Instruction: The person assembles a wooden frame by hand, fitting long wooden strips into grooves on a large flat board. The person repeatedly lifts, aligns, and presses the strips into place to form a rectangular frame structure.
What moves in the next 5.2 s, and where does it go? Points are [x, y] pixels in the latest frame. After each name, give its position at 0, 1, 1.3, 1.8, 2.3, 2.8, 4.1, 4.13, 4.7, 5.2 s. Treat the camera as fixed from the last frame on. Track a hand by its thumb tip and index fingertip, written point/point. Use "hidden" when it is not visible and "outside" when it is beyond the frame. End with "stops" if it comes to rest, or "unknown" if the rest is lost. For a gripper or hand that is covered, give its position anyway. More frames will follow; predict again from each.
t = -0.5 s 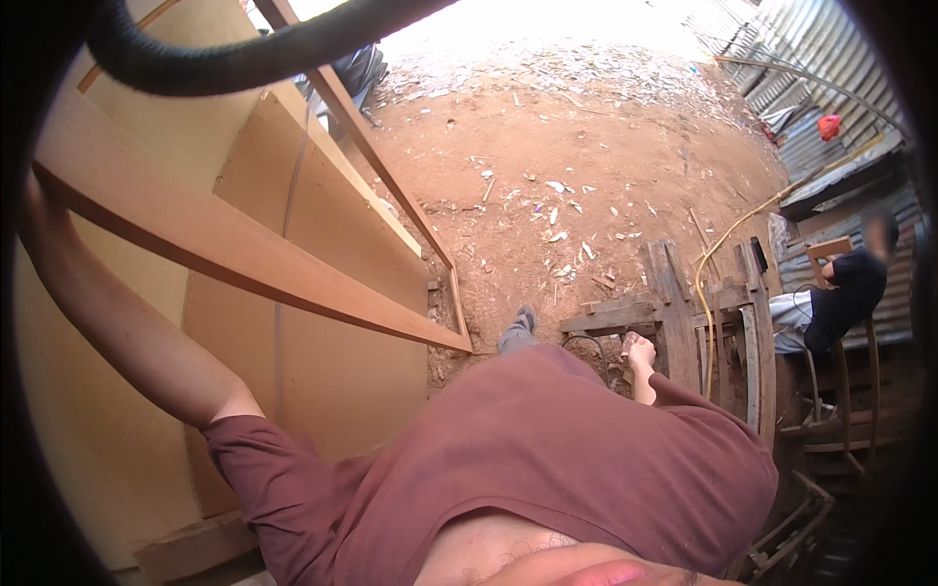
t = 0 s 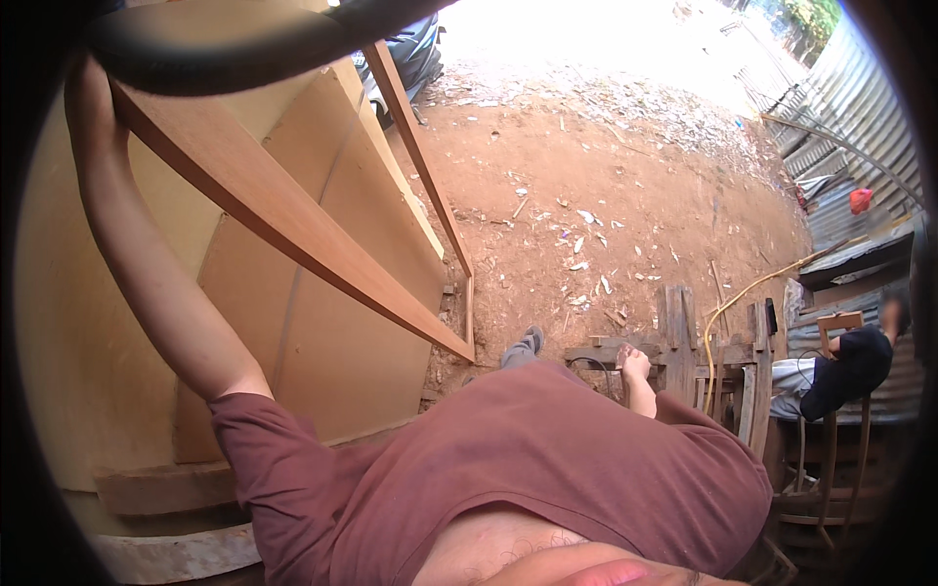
rectangular wooden frame: [300, 231] [270, 225] [257, 268] [242, 284] [239, 250] [252, 222] [252, 237] [254, 238] [262, 234] [258, 222]
folded piece of sandpaper: [626, 356] [586, 298] [584, 258] [450, 175] outside outside [89, 104] [89, 114] [129, 210] [143, 228]
right hand: [633, 348]/[632, 352] [589, 290]/[594, 302] [580, 254]/[585, 259] [448, 169]/[445, 173] outside unknown

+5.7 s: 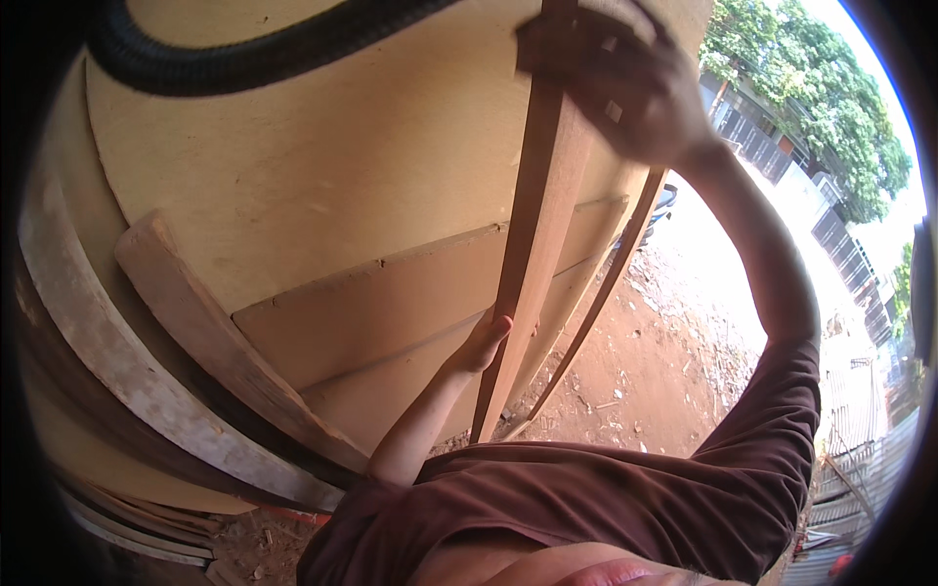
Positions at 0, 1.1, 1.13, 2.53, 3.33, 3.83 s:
rectangular wooden frame: [531, 256] [477, 319] [477, 302] [515, 355] [510, 313] [491, 288]
folded piece of sandpaper: [557, 47] [507, 307] [511, 314] [498, 366] [520, 356] [493, 350]
left hand: [506, 316]/[533, 315] [424, 288]/[500, 289] [428, 290]/[492, 285] [530, 255]/[496, 228] [505, 263]/[485, 232] [451, 280]/[469, 262]
right hand: [580, 90]/[562, 82] [501, 322]/[507, 283] [502, 338]/[509, 306] [472, 383]/[492, 366] [466, 372]/[519, 346] [439, 386]/[486, 346]

